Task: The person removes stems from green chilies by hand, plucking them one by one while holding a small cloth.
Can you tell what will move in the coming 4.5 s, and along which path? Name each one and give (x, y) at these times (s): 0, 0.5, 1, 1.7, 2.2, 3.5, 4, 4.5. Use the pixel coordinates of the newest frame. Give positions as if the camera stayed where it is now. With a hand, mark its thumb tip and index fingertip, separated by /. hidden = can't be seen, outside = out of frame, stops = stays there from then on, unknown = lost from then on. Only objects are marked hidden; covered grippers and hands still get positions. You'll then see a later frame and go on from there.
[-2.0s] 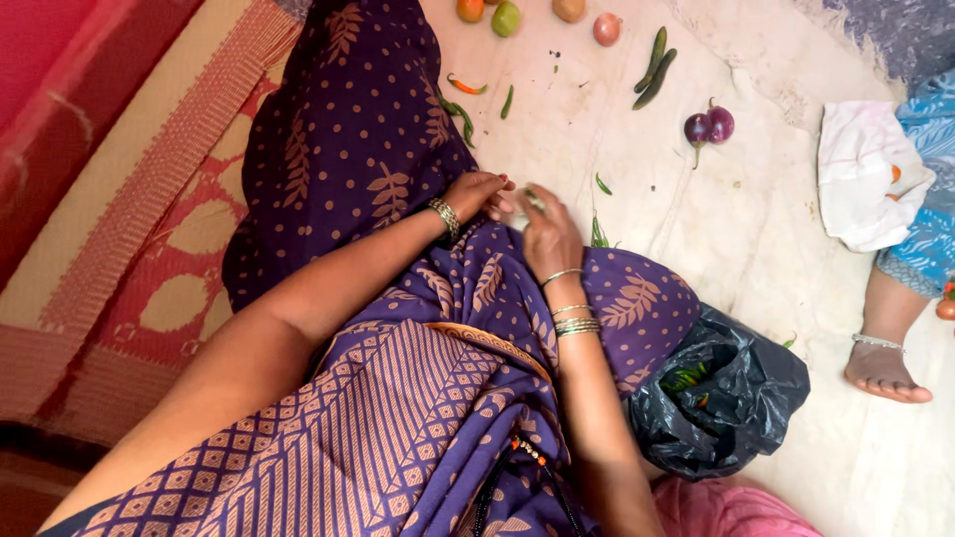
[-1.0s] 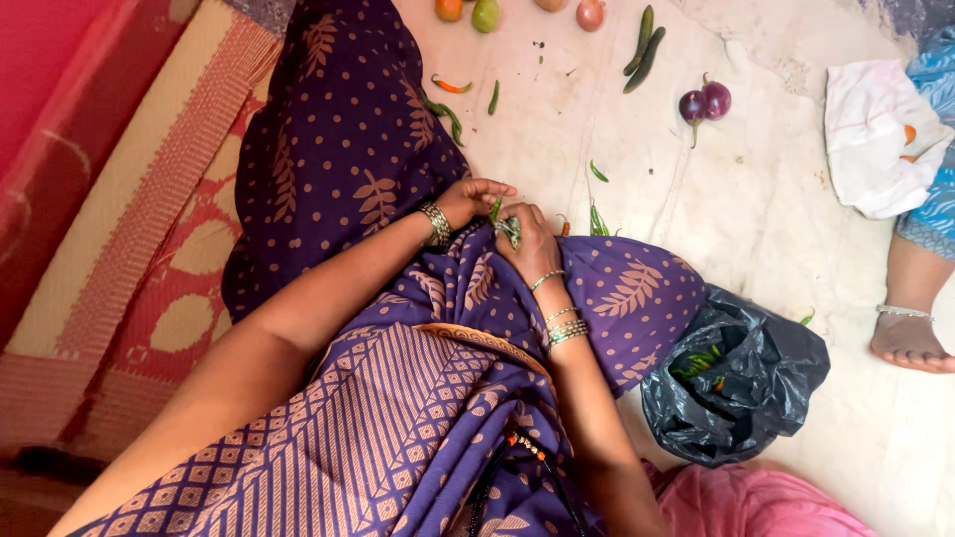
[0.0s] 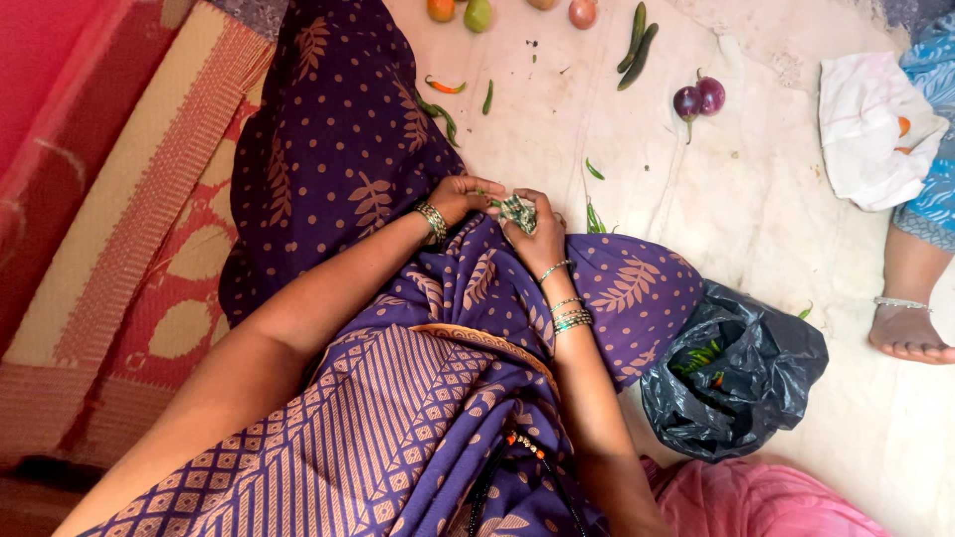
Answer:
small green chili: (486, 195) (493, 221) (492, 215) (494, 201) (497, 201) (502, 214) stops
left hand: (490, 201)/(501, 190) (492, 215)/(503, 205) (488, 212)/(502, 198) (488, 217)/(504, 193) (489, 214)/(497, 203) (492, 228)/(502, 216) stops
right hand: (506, 222)/(520, 195) (510, 211)/(524, 202) (527, 213)/(541, 182) (509, 220)/(509, 197) (499, 219)/(497, 206) (514, 211)/(515, 200) stops

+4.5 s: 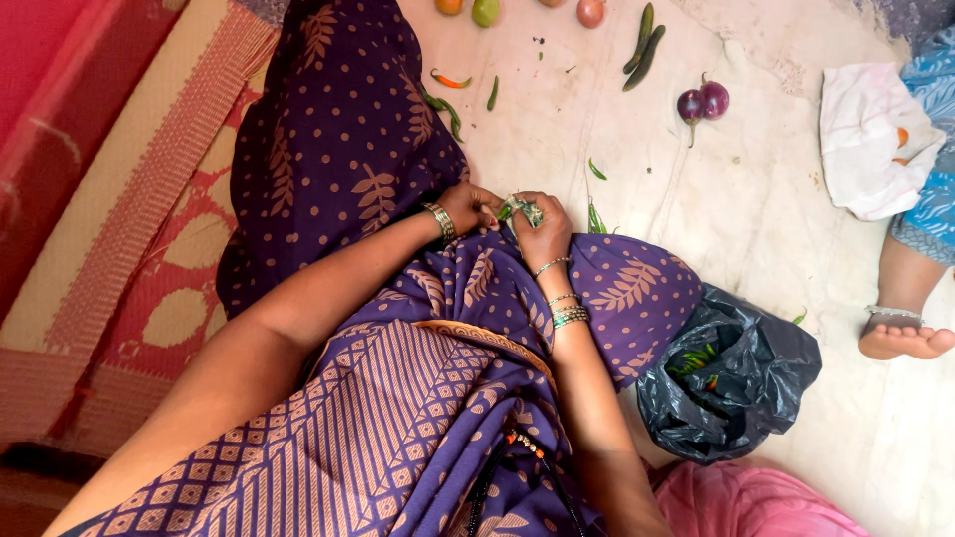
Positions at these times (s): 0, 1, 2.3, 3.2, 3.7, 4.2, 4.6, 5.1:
right hand: (518, 209)/(520, 198) (514, 210)/(520, 201) (514, 210)/(519, 201) (501, 219)/(509, 207) (504, 216)/(512, 208) stops

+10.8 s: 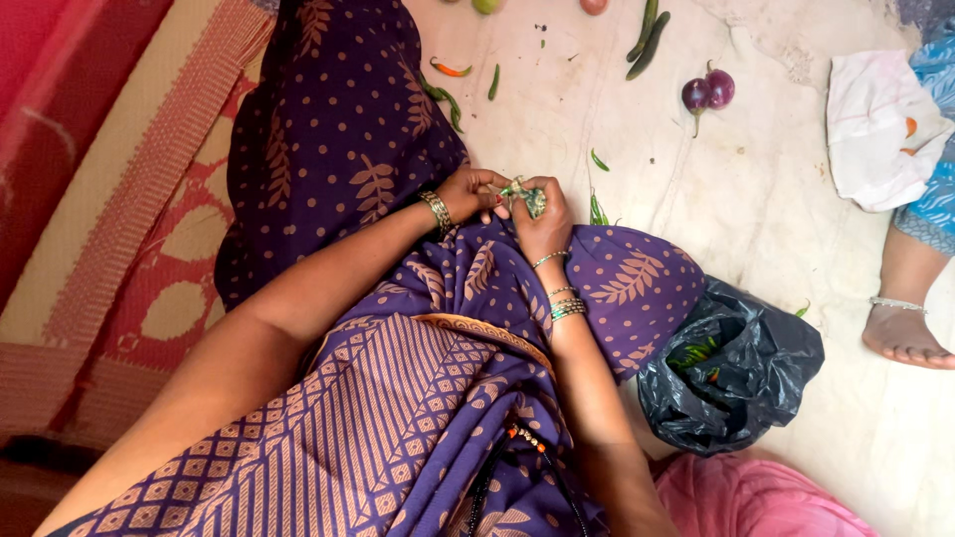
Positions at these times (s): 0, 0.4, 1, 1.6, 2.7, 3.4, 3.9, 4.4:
left hand: (498, 198)/(512, 189) (499, 198)/(512, 188) (501, 196)/(512, 188) (493, 192)/(511, 188) (494, 204)/(503, 209) (492, 203)/(509, 198) (495, 201)/(506, 189) (499, 194)/(501, 193)

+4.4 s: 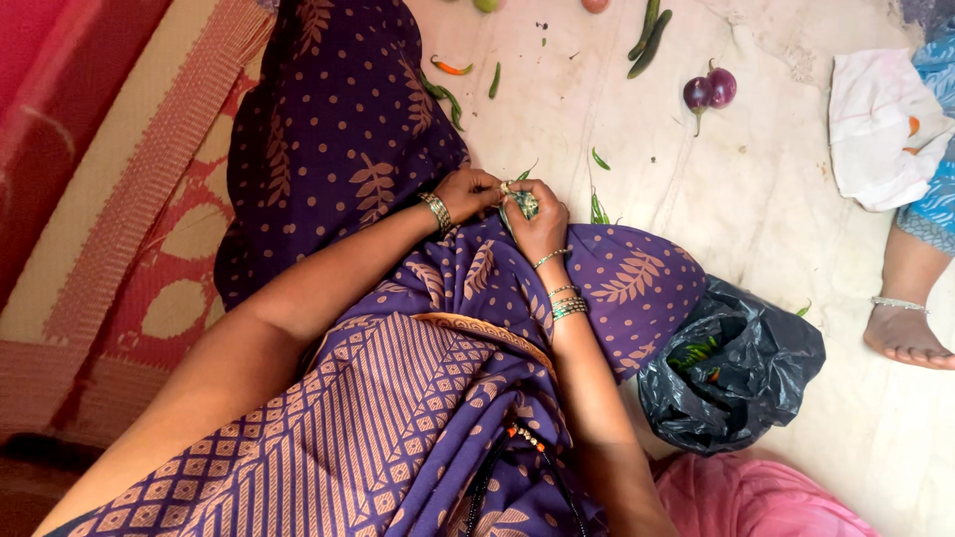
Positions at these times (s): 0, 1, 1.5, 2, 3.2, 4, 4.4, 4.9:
small green chili: (519, 179) (505, 181) (505, 193) (500, 192) (503, 190) (493, 187) (500, 186) (504, 189)

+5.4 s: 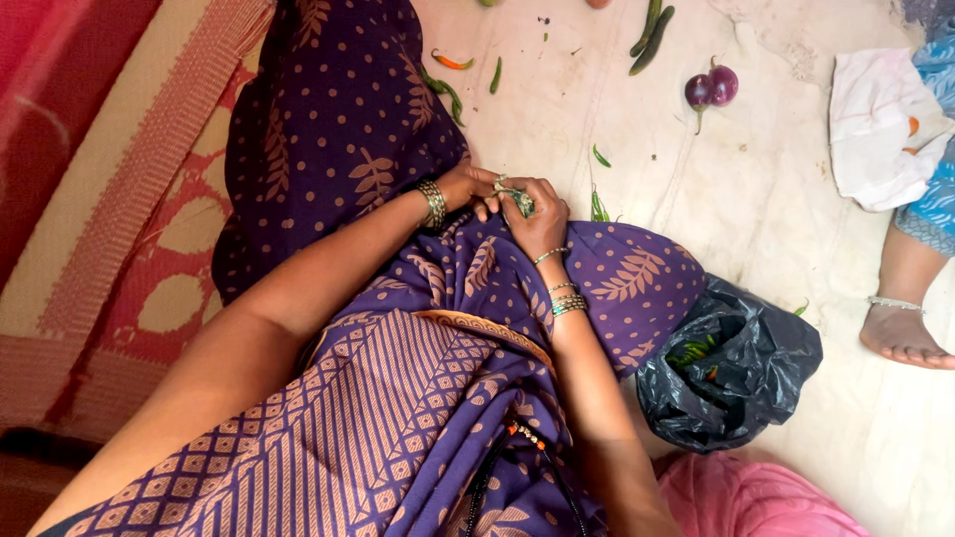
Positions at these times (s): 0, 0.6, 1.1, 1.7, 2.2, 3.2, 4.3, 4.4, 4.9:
small green chili: (500, 180) (500, 180) (505, 180) (516, 179) (509, 184) (499, 189) (484, 137) (482, 137) (473, 138)
left hand: (494, 190)/(509, 192) (498, 203)/(503, 205) (499, 193)/(504, 204) (502, 181)/(506, 190) (499, 187)/(506, 192) (497, 186)/(502, 192) (470, 138)/(472, 123) (468, 136)/(463, 114) (492, 179)/(491, 167)
right hand: (506, 193)/(509, 185) (510, 191)/(512, 182) (508, 192)/(511, 183) (504, 195)/(511, 187) (509, 192)/(514, 184) (503, 197)/(511, 190) (512, 193)/(533, 166) (510, 191)/(523, 170) (582, 208)/(587, 189)

